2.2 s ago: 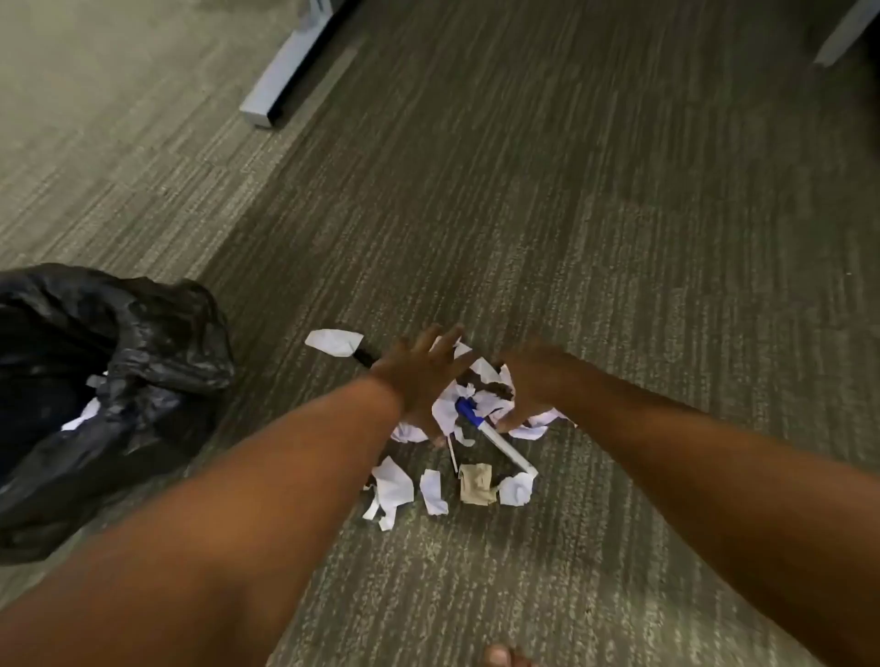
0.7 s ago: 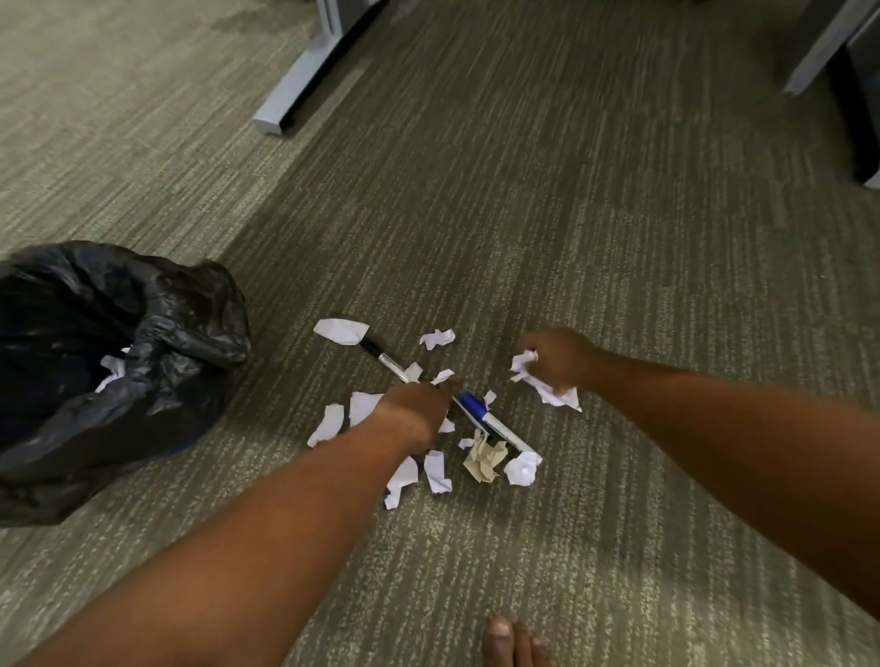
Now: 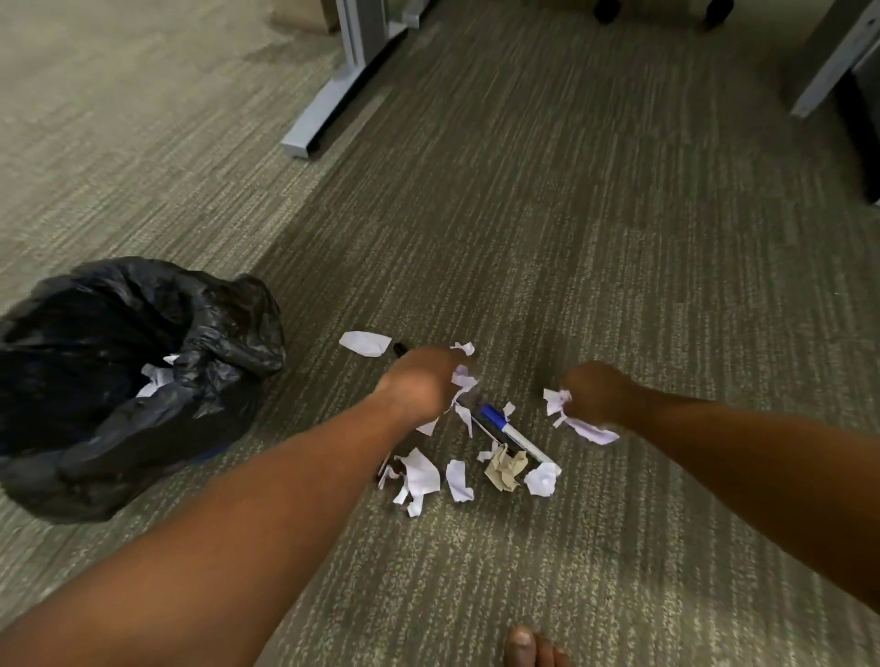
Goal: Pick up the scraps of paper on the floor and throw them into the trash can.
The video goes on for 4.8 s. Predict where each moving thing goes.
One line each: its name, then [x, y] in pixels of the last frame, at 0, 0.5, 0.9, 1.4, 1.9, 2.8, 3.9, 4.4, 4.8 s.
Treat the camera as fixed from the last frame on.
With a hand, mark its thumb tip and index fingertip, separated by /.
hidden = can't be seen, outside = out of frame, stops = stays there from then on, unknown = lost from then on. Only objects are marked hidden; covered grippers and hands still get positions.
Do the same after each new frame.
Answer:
bunch of white paper scraps: [461, 388] [389, 344] [202, 267] [34, 324] hidden hidden hidden hidden hidden
bunch of white paper scraps: [575, 417] [446, 325] [259, 238] [84, 315] hidden hidden hidden hidden hidden
bunch of white paper scraps: [383, 426] [383, 426] [383, 426] [383, 426] [383, 426] [388, 420] [397, 426] [430, 419] [418, 401]
bunch of white paper scraps: [364, 342] [364, 342] [364, 342] [364, 342] [364, 342] [357, 342] [455, 364] [444, 403] [443, 376]
left hand: [454, 378]/[462, 367] [383, 333]/[385, 332] [202, 250]/[201, 243] [60, 337]/[35, 297] [155, 308]/[163, 290] [385, 431]/[344, 385] [381, 428]/[392, 410] [428, 429]/[423, 396] [410, 403]/[402, 396]
right hand: [568, 405]/[570, 408] [439, 305]/[445, 304] [253, 219]/[266, 218] [31, 280]/[85, 254] [263, 273]/[272, 256] [368, 348]/[352, 319] [450, 367]/[448, 359] [438, 418]/[422, 396] [435, 379]/[437, 370]

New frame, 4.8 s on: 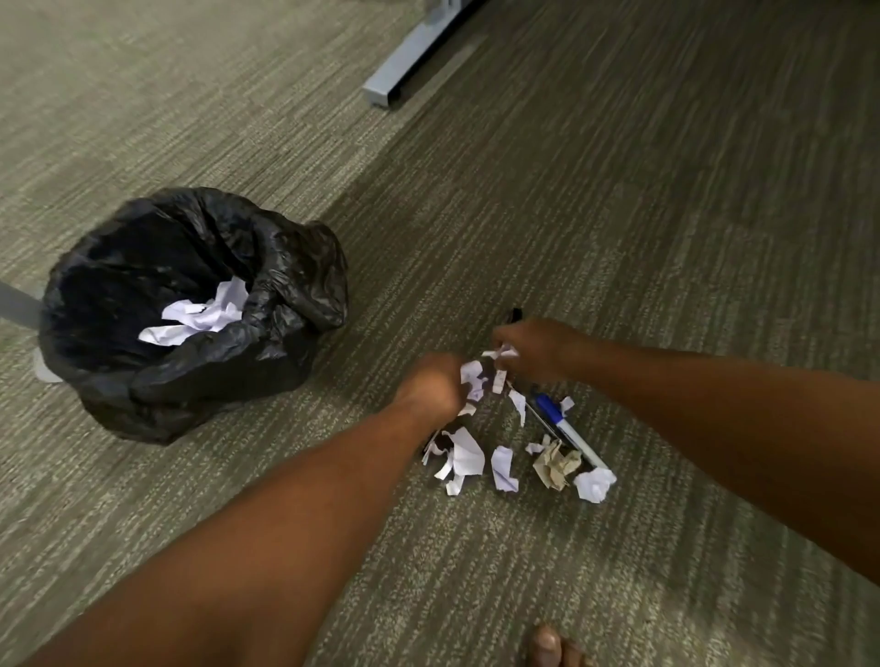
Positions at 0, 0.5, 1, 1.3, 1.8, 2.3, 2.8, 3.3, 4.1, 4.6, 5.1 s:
bunch of white paper scraps: [472, 380] [360, 235] [195, 314] hidden hidden hidden hidden hidden hidden hidden hidden
bunch of white paper scraps: [500, 358] [411, 229] hidden hidden hidden hidden hidden hidden hidden hidden hidden
bunch of white paper scraps: [462, 458] [462, 458] [462, 458] [462, 458] [462, 458] [473, 470] [502, 480] [505, 465] [520, 477] [457, 306] [144, 243]
small white paper scraps: [518, 404] [518, 404] [518, 404] [518, 404] [518, 404] [514, 397] [511, 391] [578, 394] [600, 403] [493, 283] [177, 227]
left hand: [464, 380]/[456, 371] [365, 243]/[357, 239] [183, 272]/[122, 209] [245, 251]/[220, 215] [473, 407]/[448, 363] [463, 467]/[475, 437] [484, 479]/[523, 439] [493, 456]/[504, 443] [511, 465]/[529, 453] [442, 314]/[434, 313] [157, 244]/[128, 229]
right hand: [494, 359]/[497, 350] [394, 216]/[403, 224] [156, 198]/[189, 198] [299, 185]/[315, 193] [504, 452]/[492, 379] [494, 433]/[504, 390] [523, 394]/[514, 389] [575, 408]/[569, 388] [599, 396]/[588, 398] [495, 281]/[480, 275] [189, 205]/[162, 201]

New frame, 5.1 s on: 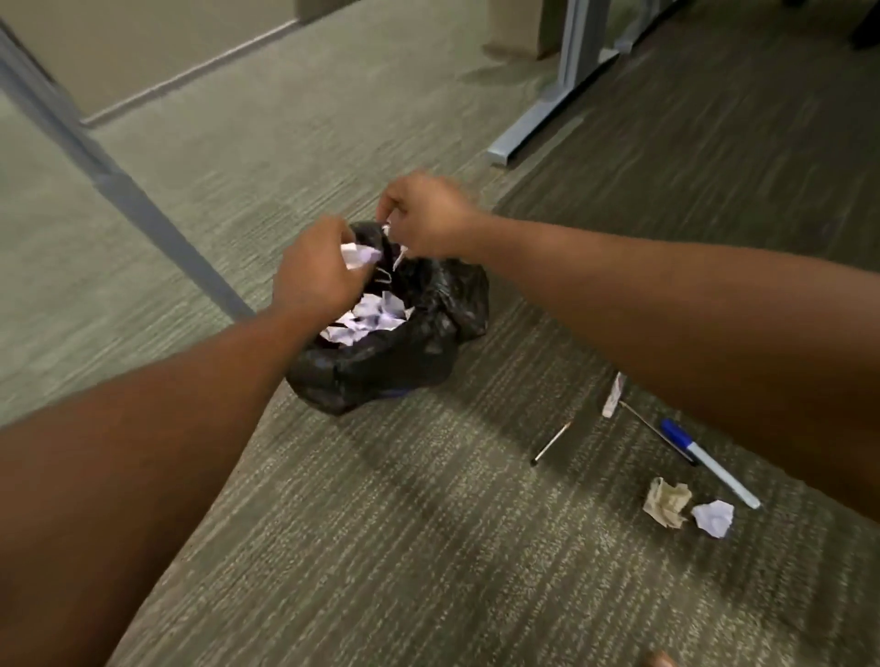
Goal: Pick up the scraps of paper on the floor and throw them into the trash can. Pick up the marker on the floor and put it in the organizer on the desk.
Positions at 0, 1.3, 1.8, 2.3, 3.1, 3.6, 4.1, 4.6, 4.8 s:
blue-capped white marker: [710, 463] [710, 463] [710, 463] [710, 463] [710, 463] [710, 463] [710, 463] [711, 449] [705, 419]
black-capped white marker: [615, 393] [615, 393] [615, 393] [615, 393] [615, 393] [615, 393] [615, 393] [622, 376] [626, 375]
crumpled brown paper: [667, 502] [670, 505] [637, 425] [514, 266] [410, 305] [353, 326] stops
crumpled white paper ball: [712, 517] [710, 517] [676, 423] [547, 250] hidden hidden hidden hidden hidden
left hand: [370, 257]/[350, 245] [678, 528]/[677, 480] [651, 447]/[635, 412] [528, 292]/[507, 245] [491, 263]/[447, 195] [590, 355]/[581, 294] [598, 392]/[601, 379] [614, 408]/[598, 411] [600, 406]/[591, 415]
right hand: [405, 228]/[384, 225] [713, 524]/[709, 508] [687, 420]/[696, 426] [552, 255]/[557, 255] [554, 269]/[540, 241] [650, 339]/[639, 318] [681, 411]/[677, 399] [678, 420]/[694, 426] [679, 396]/[691, 396]

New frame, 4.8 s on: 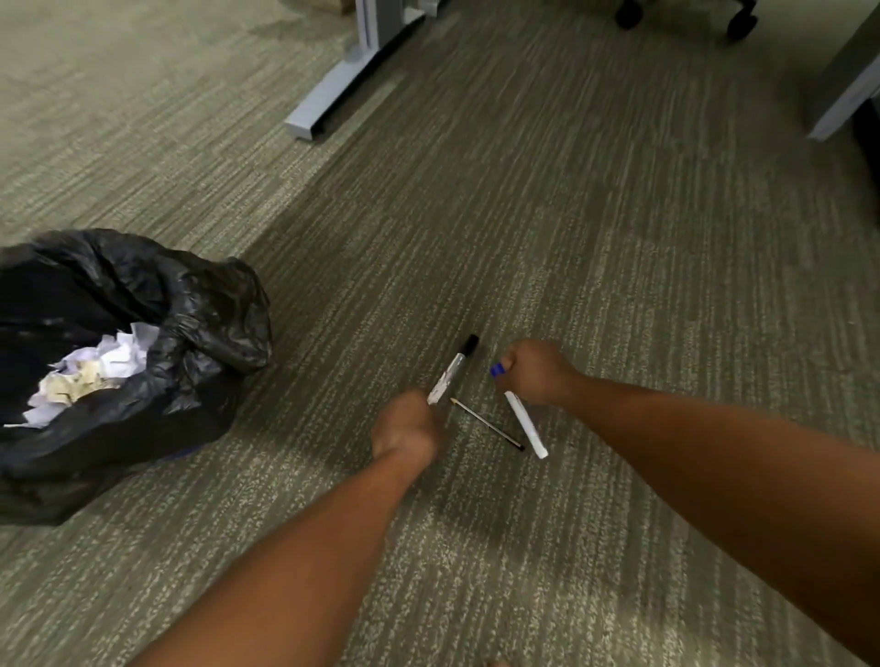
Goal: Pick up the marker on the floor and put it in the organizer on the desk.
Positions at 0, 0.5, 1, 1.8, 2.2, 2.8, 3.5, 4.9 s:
blue-capped white marker: [520, 410] [487, 334] hidden hidden hidden hidden hidden hidden
black-capped white marker: [452, 370] [413, 309] hidden hidden hidden hidden hidden hidden
left hand: [430, 410]/[423, 421] [389, 357]/[379, 358] unknown
right hand: [501, 385]/[512, 382] [476, 300]/[486, 289] unknown

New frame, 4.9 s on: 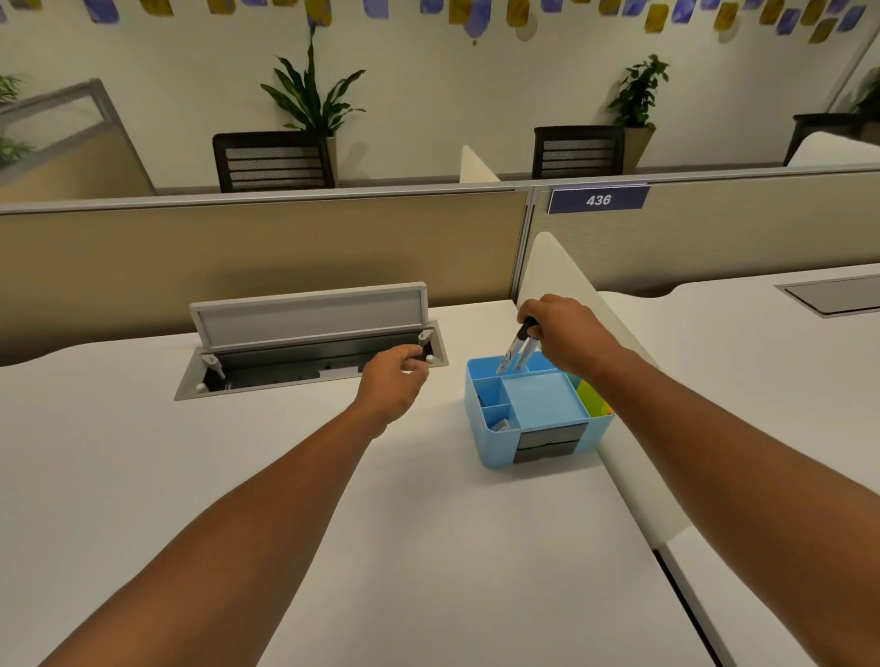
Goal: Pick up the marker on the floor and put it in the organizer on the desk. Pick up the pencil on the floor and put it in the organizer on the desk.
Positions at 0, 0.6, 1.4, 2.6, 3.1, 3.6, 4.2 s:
black-capped white marker: [516, 345] [518, 362] stops
left hand: [422, 366]/[417, 346] [383, 376]/[384, 354] [348, 423]/[350, 402] outside unknown
right hand: [535, 328]/[522, 320] [523, 355]/[519, 332] [421, 420]/[418, 386] outside unknown

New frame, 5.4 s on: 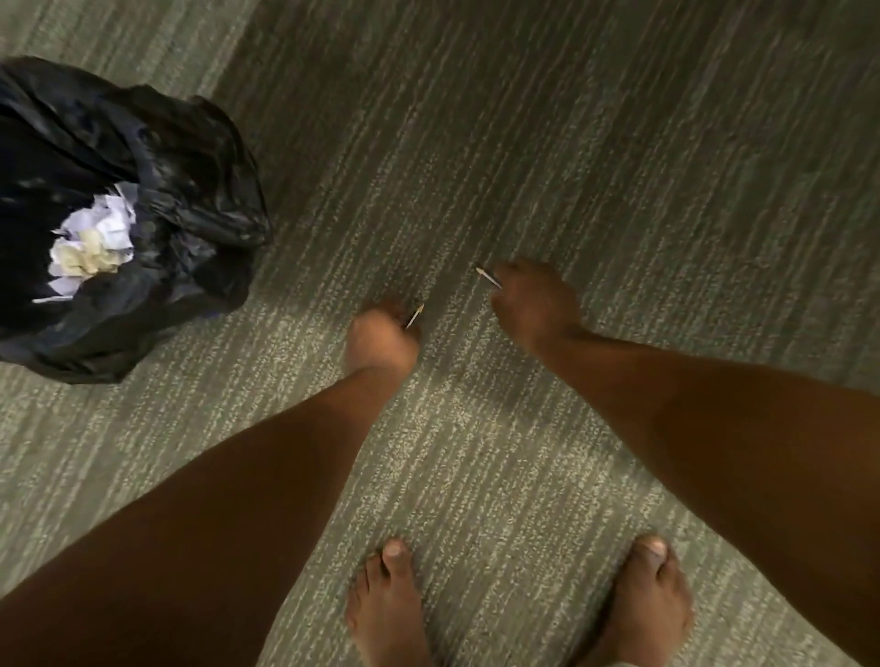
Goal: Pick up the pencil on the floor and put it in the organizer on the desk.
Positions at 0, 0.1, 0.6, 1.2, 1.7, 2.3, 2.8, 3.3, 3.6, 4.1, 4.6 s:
thin dark pencil: [414, 318] [414, 320] [424, 290] hidden hidden hidden hidden hidden hidden hidden hidden
thin dark pencil: [492, 279] [491, 282] [500, 256] hidden hidden hidden hidden hidden hidden hidden hidden
left hand: [411, 322]/[408, 315] [405, 329]/[409, 324] [425, 308]/[421, 304] unknown
right hand: [502, 287]/[500, 274] [502, 290]/[499, 278] [517, 269]/[510, 256] unknown

